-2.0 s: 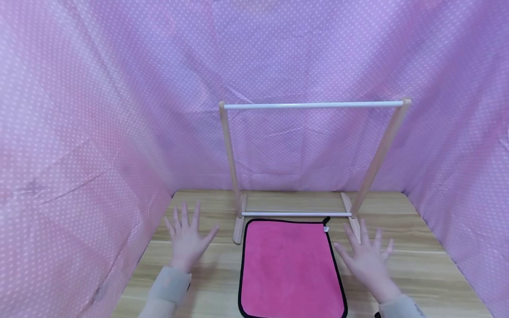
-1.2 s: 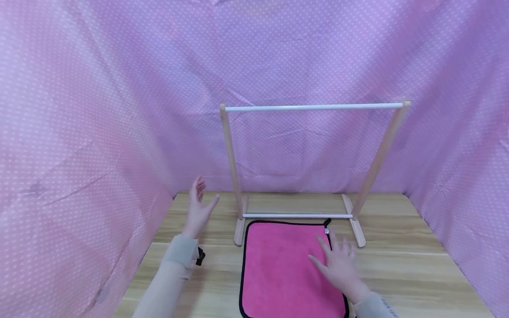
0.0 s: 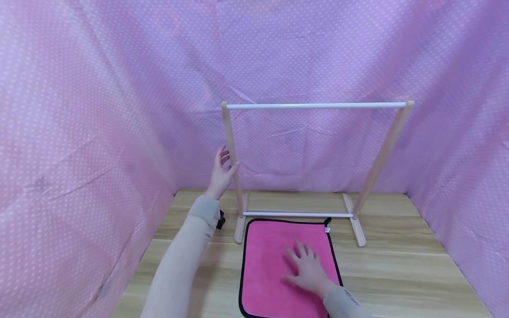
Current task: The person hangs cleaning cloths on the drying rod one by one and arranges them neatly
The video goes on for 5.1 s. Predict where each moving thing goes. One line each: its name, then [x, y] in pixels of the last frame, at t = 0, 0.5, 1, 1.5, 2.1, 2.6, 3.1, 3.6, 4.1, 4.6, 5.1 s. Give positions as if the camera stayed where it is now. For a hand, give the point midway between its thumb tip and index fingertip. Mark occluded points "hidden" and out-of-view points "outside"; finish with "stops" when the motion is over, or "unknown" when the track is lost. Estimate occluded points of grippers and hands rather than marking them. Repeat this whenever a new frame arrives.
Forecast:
pink cleaning cloth with black trim: [291, 268] [289, 266] [287, 263] [287, 264] [288, 269] [288, 270] [286, 266] [288, 259] [291, 246] [293, 214] [290, 174]
right hand: [282, 264] [275, 278] [274, 279] [275, 280] [285, 281] [287, 276] [288, 271] [288, 259] [292, 243] [296, 210] [295, 173]

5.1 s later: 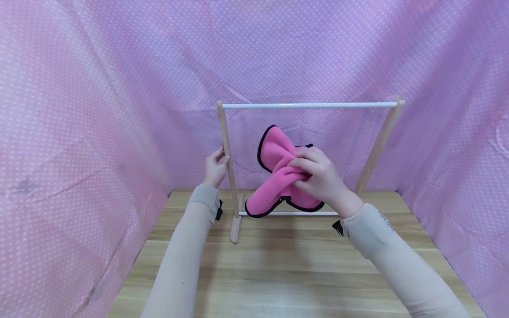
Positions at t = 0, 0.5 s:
pink cleaning cloth with black trim: [285, 173] [281, 136]
right hand: [289, 172] [286, 131]

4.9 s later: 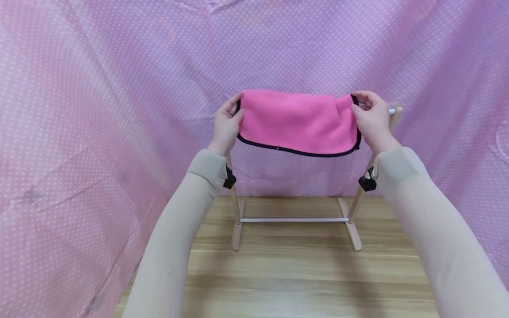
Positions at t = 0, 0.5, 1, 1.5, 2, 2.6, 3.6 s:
pink cleaning cloth with black trim: [297, 122] [287, 124] [290, 131] [291, 134] stops
left hand: [241, 100] [228, 96] [230, 109] [228, 121] [232, 122] [231, 128] [232, 132]
right hand: [351, 98] [344, 103] [347, 108] [352, 119] [350, 119] [352, 121] [349, 130]

